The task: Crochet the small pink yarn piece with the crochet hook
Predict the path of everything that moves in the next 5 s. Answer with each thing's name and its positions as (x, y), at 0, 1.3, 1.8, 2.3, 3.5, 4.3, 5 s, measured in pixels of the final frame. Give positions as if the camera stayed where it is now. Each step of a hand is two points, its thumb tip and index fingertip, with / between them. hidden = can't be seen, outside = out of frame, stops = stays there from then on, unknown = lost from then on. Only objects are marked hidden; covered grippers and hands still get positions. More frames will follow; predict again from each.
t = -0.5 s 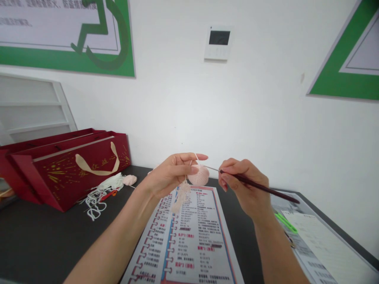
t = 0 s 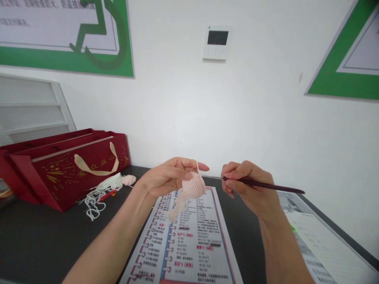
crochet hook with dark red handle: (256, 184) (249, 179) (252, 191) (215, 207) (249, 183) (232, 172) (235, 168)
small pink crocheted piece: (194, 185) (201, 172) (199, 168) (201, 166) (196, 165) (199, 171) (196, 174)
left hand: (195, 178)/(207, 169) (204, 170)/(208, 159) (203, 165)/(205, 161) (202, 167)/(209, 167) (201, 162)/(204, 151) (205, 167)/(206, 151) (199, 171)/(205, 152)
right hand: (226, 182)/(231, 182) (221, 168)/(226, 177) (218, 171)/(221, 179) (203, 178)/(201, 184) (218, 169)/(220, 177) (214, 164)/(220, 173) (220, 162)/(226, 170)

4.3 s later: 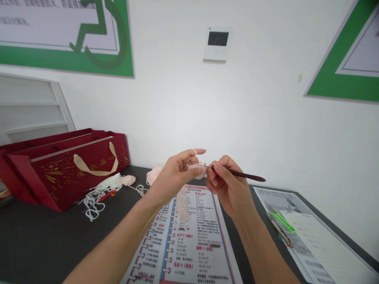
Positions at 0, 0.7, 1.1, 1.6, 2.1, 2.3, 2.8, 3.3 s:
crochet hook with dark red handle: (233, 173) (236, 169) (243, 178) (226, 168) (213, 203) (234, 199) (245, 175) (235, 171)
small pink crocheted piece: (200, 171) (197, 175) (190, 181) (201, 179) (202, 171) (200, 172) (193, 180) (206, 177)
left hand: (206, 168)/(207, 151) (200, 172)/(205, 152) (192, 172)/(204, 160) (203, 173)/(211, 155) (210, 167)/(210, 153) (203, 168)/(209, 155) (195, 172)/(207, 163) (208, 176)/(214, 158)
right hand: (215, 164)/(221, 173) (221, 163)/(227, 170) (223, 176)/(229, 176) (219, 163)/(225, 172) (205, 178)/(200, 179) (210, 179)/(211, 178) (225, 170)/(231, 174) (218, 162)/(217, 170)

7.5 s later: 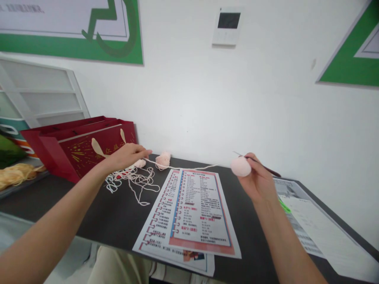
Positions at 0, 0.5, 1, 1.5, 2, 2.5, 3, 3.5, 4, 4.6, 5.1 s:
crochet hook with dark red handle: (258, 164) (222, 173) (219, 179) (218, 181) stops
small pink crocheted piece: (240, 166) (207, 177) (203, 180) stops
left hand: (153, 153)/(149, 159) (204, 186)/(204, 174) (203, 181)/(203, 177) (203, 181)/(200, 175) (203, 182)/(200, 175) (202, 182)/(200, 175) (202, 181)/(200, 175) (201, 182)/(200, 175) (201, 181)/(200, 175) (201, 183)/(201, 176) (205, 186)/(200, 179)
right hand: (240, 160)/(243, 159) (213, 170)/(215, 169) (209, 176)/(211, 173) stops

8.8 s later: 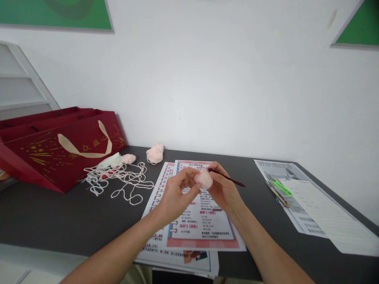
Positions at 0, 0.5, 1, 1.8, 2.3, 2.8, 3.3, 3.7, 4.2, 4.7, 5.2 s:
small pink crocheted piece: (204, 179) (206, 180) (207, 181) (208, 181) (209, 182) (210, 183) (211, 183) (212, 184) stops
left hand: (201, 183)/(200, 175) (201, 184)/(201, 176) (201, 184)/(203, 176) (203, 186)/(205, 179) (203, 185)/(206, 180) (204, 186)/(205, 182) (204, 186)/(202, 185) (203, 185)/(202, 185) (204, 185)/(204, 183) (206, 184)/(207, 189) (206, 184)/(205, 193)
right hand: (210, 173)/(212, 168) (211, 173)/(213, 168) (211, 173)/(212, 169) (212, 174)/(214, 169) (213, 174)/(214, 169) (213, 175)/(213, 170) (214, 175)/(214, 170) stops

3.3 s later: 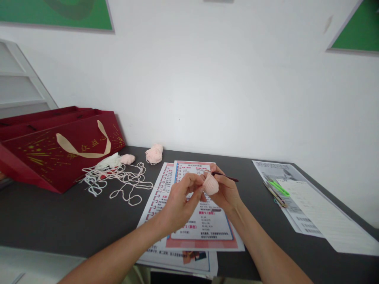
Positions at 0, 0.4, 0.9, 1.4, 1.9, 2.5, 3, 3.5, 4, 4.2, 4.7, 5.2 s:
crochet hook with dark red handle: (221, 175) (221, 175) (221, 175) (221, 175) (221, 176) (219, 176) (219, 176) (220, 176) (221, 177) (222, 178) (225, 182) (232, 185)
small pink crocheted piece: (211, 185) (211, 185) (212, 185) (213, 185) (213, 188) (213, 189) (212, 189) (208, 189) (204, 188) (204, 189) (209, 198) (226, 201)
left hand: (203, 187)/(202, 187) (203, 187)/(201, 187) (204, 186)/(204, 184) (206, 186)/(207, 191) (206, 185)/(205, 194) (207, 189)/(207, 195) (207, 189)/(206, 194) (203, 184)/(201, 193) (200, 181)/(200, 190) (203, 185)/(200, 193) (204, 187)/(203, 197) (209, 228)/(211, 237)
right hand: (214, 176)/(214, 171) (214, 176)/(214, 172) (215, 176)/(215, 172) (216, 176)/(216, 173) (216, 178)/(215, 174) (214, 179)/(215, 175) (214, 180)/(214, 176) (211, 179)/(212, 176) (210, 176)/(209, 177) (206, 177)/(207, 179) (209, 188)/(211, 186) (227, 189)/(227, 186)

